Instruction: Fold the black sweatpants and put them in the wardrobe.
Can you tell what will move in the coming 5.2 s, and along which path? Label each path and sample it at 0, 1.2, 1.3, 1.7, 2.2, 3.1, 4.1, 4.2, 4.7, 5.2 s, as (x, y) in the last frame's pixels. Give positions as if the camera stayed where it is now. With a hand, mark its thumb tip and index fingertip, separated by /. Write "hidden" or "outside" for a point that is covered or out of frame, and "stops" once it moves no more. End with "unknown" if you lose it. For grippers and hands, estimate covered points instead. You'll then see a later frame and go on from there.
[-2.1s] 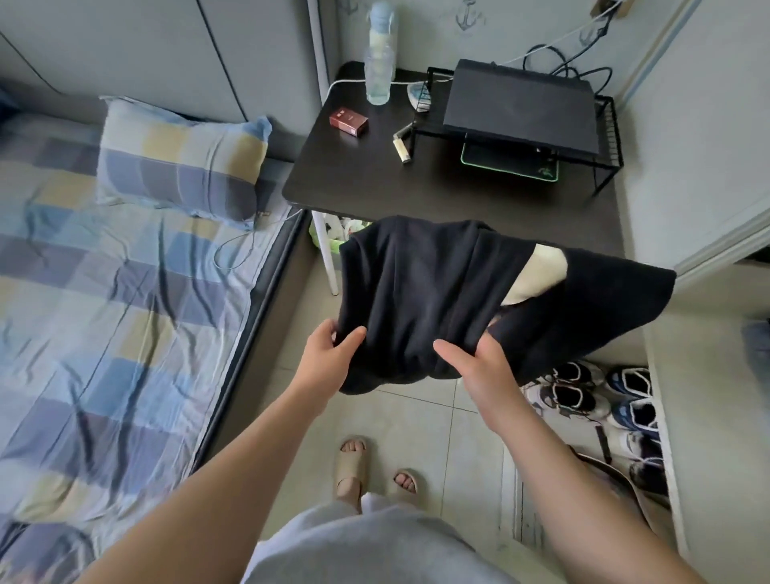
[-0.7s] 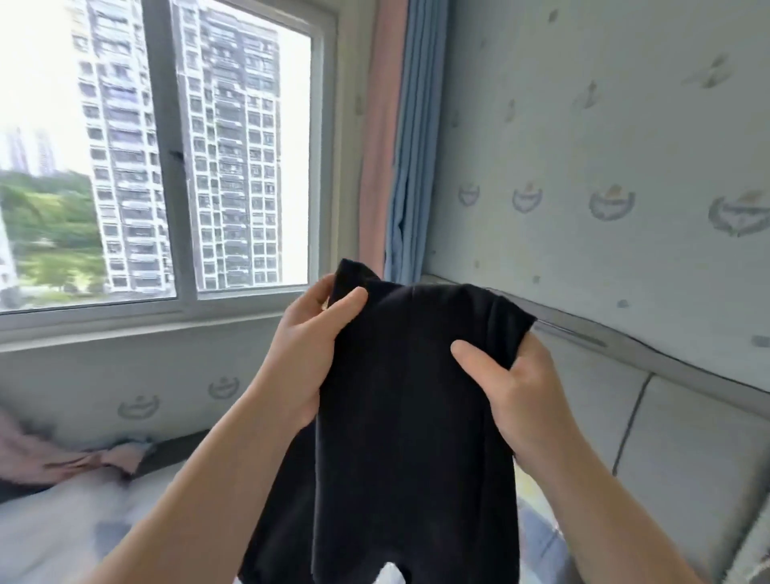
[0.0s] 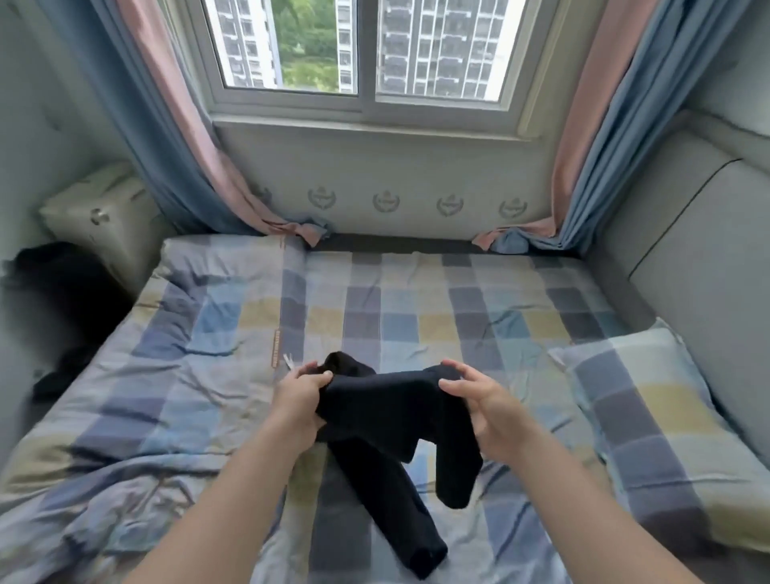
black sweatpants: (385, 427) (490, 464) (483, 458) (484, 406) (509, 425) (499, 454) (522, 454) (515, 455) (486, 434) (540, 479)
left hand: (328, 376)/(322, 363) (504, 421)/(509, 438) (488, 405)/(499, 411) (473, 331)/(483, 329) (489, 304)/(473, 296) (496, 354)/(505, 360) (499, 433)/(496, 421) (490, 415)/(491, 405) (448, 365)/(446, 371) (564, 448)/(536, 397)
right hand: (437, 388)/(434, 363) (589, 341)/(574, 335) (576, 346)/(566, 337) (501, 413)/(498, 391) (529, 372)/(521, 363) (525, 418)/(521, 389) (536, 367)/(514, 365) (539, 378)/(518, 368) (528, 432)/(525, 417) (530, 369)/(524, 362)

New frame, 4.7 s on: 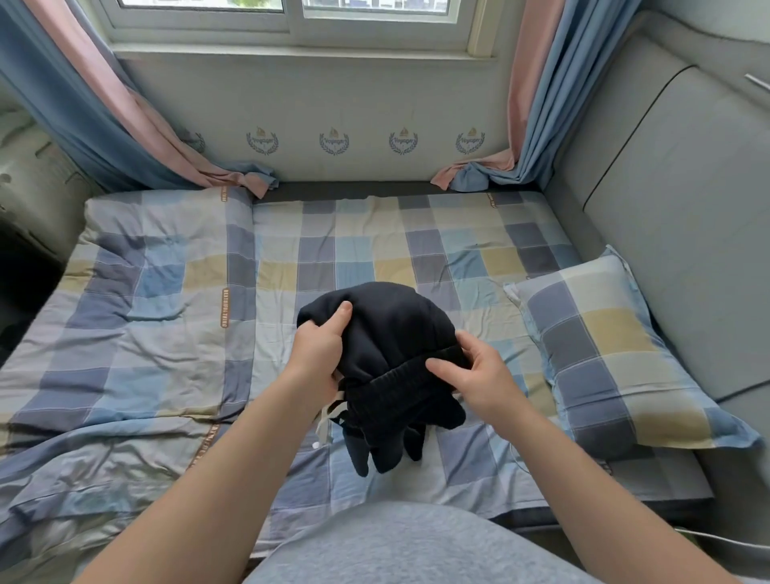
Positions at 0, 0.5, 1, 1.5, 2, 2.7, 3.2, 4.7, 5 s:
black sweatpants: (387, 367) (426, 405) (399, 415) (411, 401) (411, 421) (391, 410) (388, 378) outside outside
left hand: (347, 301)/(349, 309) (451, 373)/(433, 325) (371, 293)/(376, 300) (372, 380)/(359, 390) (366, 355)/(363, 352) (271, 377)/(288, 365) (286, 319)/(283, 308) unknown
right hand: (428, 362)/(425, 347) (414, 296)/(412, 290) (412, 401)/(414, 364) (466, 322)/(458, 323) (423, 359)/(406, 327) (502, 349)/(481, 340) (469, 312)/(473, 287) unknown

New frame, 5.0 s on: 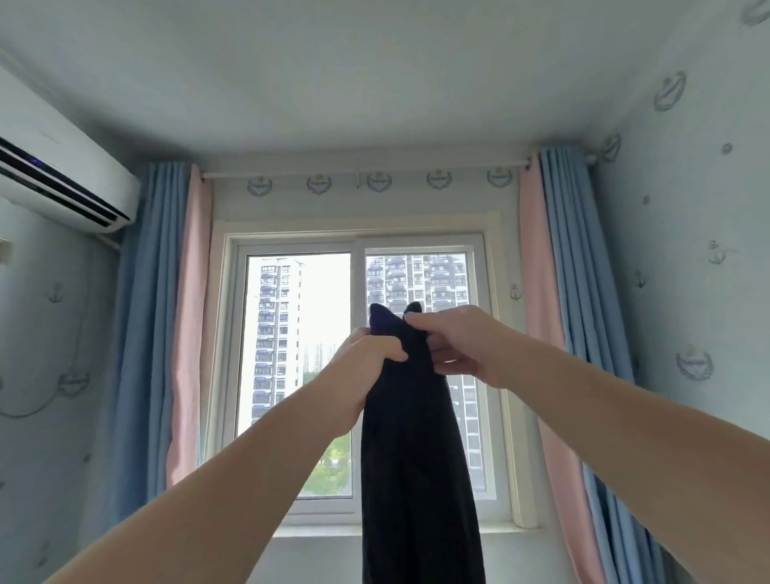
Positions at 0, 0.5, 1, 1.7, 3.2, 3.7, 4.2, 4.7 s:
black sweatpants: (416, 464) (359, 435) (228, 435) outside outside outside outside hidden
left hand: (406, 357)/(405, 343) (325, 324)/(335, 313) (186, 345)/(189, 325) outside outside outside unknown
right hand: (403, 320)/(406, 337) (419, 345)/(441, 352) (258, 355)/(277, 354) outside/(36, 296) outside outside outside unknown

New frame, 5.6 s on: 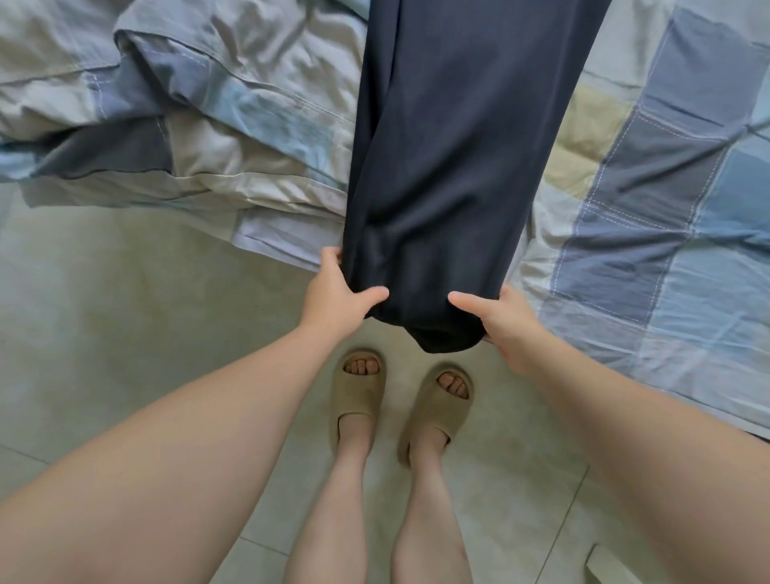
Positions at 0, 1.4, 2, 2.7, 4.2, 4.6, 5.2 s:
black sweatpants: (460, 150) outside hidden hidden (457, 151) (449, 169) (461, 147)
left hand: (385, 287)/(352, 256) outside outside unknown
right hand: (448, 297)/(457, 284) outside unknown

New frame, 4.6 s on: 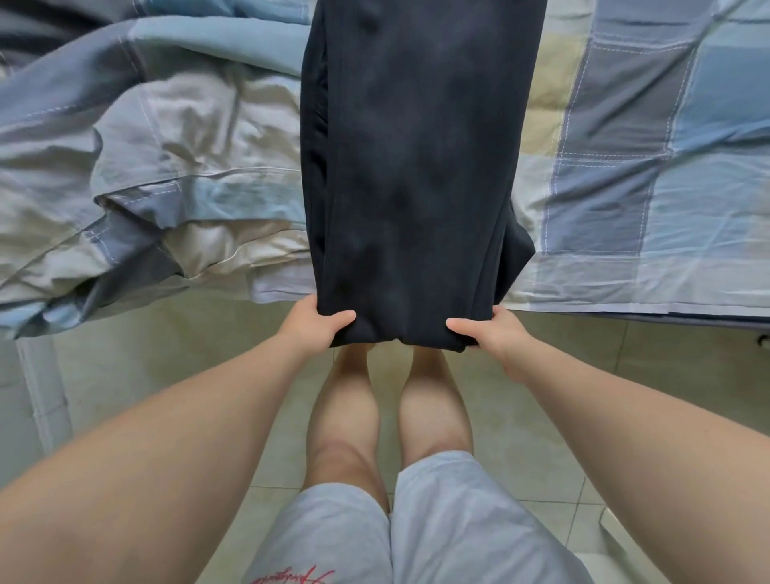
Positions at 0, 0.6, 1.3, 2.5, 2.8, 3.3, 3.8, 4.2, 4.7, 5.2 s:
black sweatpants: (417, 169) (423, 178) (463, 62) (435, 37) (441, 33) (419, 237) (423, 485) outside outside outside
left hand: (352, 313)/(343, 303) (326, 370)/(332, 360) outside (412, 24)/outside outside/(357, 2) (372, 206)/(358, 198) (395, 438)/(363, 391) outside unknown
right hand: (447, 324)/(464, 316) (492, 360)/(499, 361) (633, 6)/(637, 9) (510, 18)/(592, 0) (511, 22)/(514, 41) (483, 256)/(479, 267) (516, 553)/(495, 521) outside unknown

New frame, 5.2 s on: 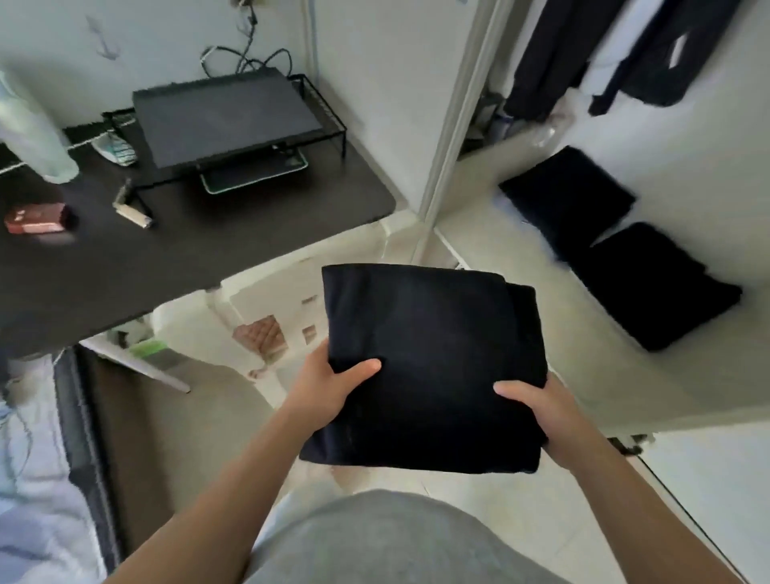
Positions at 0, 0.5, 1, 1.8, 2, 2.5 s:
black sweatpants: (430, 370) (544, 295) (582, 240) (578, 199) stops
left hand: (377, 358)/(362, 339) (504, 269)/(500, 256) (559, 213)/(552, 204) (558, 179)/(553, 165) (573, 177)/(585, 148) (574, 197)/(584, 181)
right hand: (488, 392)/(490, 354) (582, 330)/(596, 322) (616, 260)/(615, 261) (599, 215)/(609, 223) (598, 211)/(644, 212) (573, 214)/(596, 205)

